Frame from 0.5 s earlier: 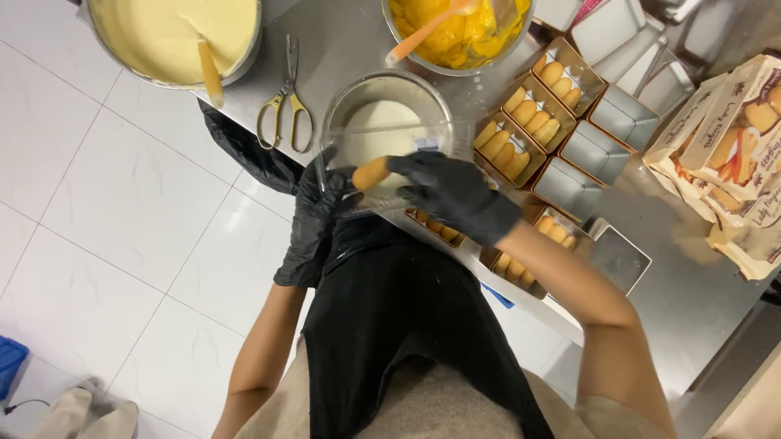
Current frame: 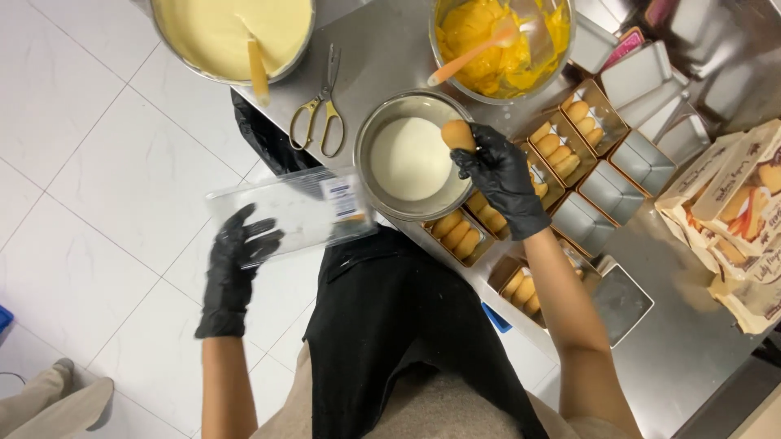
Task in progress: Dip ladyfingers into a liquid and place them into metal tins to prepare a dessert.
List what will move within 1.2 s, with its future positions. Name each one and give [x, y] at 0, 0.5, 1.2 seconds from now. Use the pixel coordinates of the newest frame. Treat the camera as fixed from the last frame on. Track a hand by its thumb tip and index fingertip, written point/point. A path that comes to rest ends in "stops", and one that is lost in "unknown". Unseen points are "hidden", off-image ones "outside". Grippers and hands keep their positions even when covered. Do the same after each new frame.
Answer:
ladyfinger biscuit: [459, 137] [419, 151] [415, 165]
left hand: [240, 228]/[252, 208] [299, 181]/[311, 181] [365, 209]/[363, 200]
right hand: [458, 157]/[460, 132] [431, 163]/[426, 143] [491, 186]/[493, 167]

